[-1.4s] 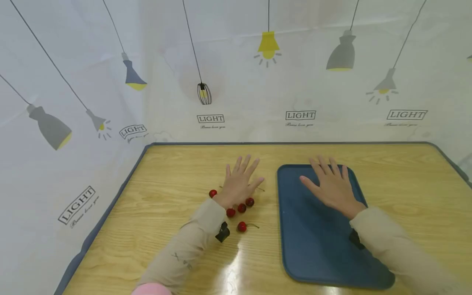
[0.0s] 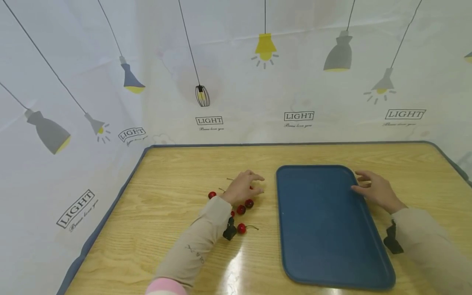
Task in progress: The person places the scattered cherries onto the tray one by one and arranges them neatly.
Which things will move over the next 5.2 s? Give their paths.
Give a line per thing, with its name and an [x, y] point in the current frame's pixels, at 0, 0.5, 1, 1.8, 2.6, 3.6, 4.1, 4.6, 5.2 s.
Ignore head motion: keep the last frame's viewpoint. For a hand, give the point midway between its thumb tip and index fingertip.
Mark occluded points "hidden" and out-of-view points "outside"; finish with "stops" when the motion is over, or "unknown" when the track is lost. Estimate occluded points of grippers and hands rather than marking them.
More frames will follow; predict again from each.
red cherry: hidden hidden hidden hidden hidden [288, 196] [303, 187] [324, 193] [340, 201]
left hand: [263, 183] [263, 188] [263, 188] [262, 189] [262, 185] [296, 183] [308, 173] [328, 179] [338, 185]

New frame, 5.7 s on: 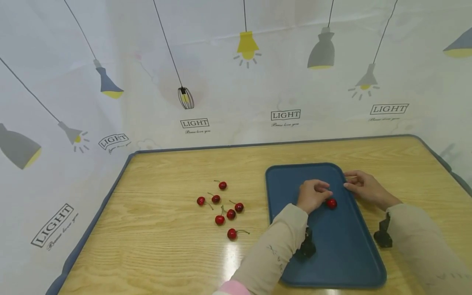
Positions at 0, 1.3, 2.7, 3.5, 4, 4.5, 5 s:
left hand: [327, 188] [325, 186] [262, 182] [244, 201] stops

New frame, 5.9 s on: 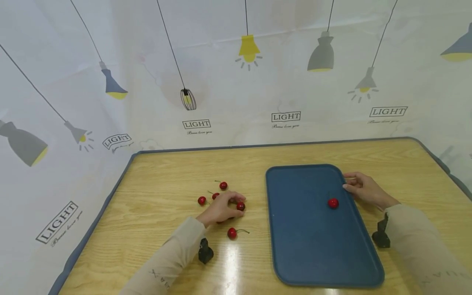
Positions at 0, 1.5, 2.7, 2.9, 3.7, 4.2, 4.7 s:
red cherry: [240, 206] [246, 204] [248, 208] [251, 208] [283, 212] [292, 212] [306, 207]
left hand: [246, 203] [244, 199] [251, 194] [257, 194] [285, 198] [296, 195] [304, 192]

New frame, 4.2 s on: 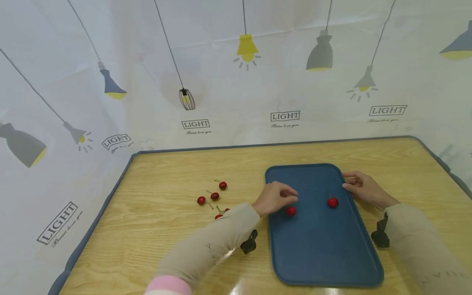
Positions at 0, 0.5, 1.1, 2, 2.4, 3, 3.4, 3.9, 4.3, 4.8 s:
red cherry: [291, 211] [305, 207] [316, 209] [318, 205] stops
left hand: [295, 195] [303, 191] [316, 193] [316, 189] [315, 190] stops

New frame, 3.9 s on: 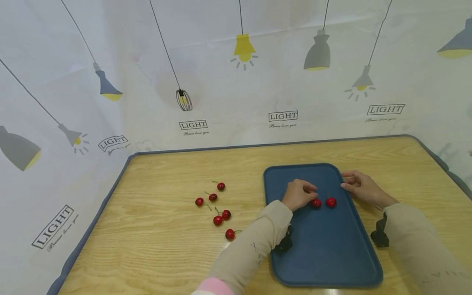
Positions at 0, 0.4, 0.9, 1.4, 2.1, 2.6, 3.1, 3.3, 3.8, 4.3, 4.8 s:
left hand: [313, 190] [313, 189] [311, 189] [298, 181] [240, 174] [218, 173] [218, 179] [220, 180] [221, 182] [220, 178] [222, 175]

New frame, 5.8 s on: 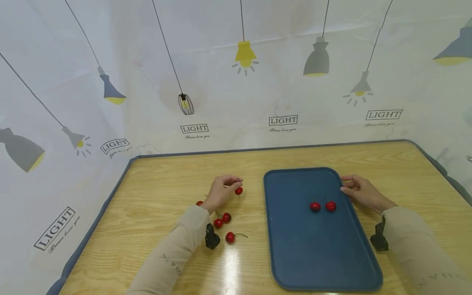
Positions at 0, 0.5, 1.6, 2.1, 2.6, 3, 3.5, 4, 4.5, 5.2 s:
red cherry: [239, 191] [257, 198] [292, 205] [298, 205] [299, 206] stops
left hand: [242, 180] [262, 188] [292, 191] [296, 192] [297, 194] stops

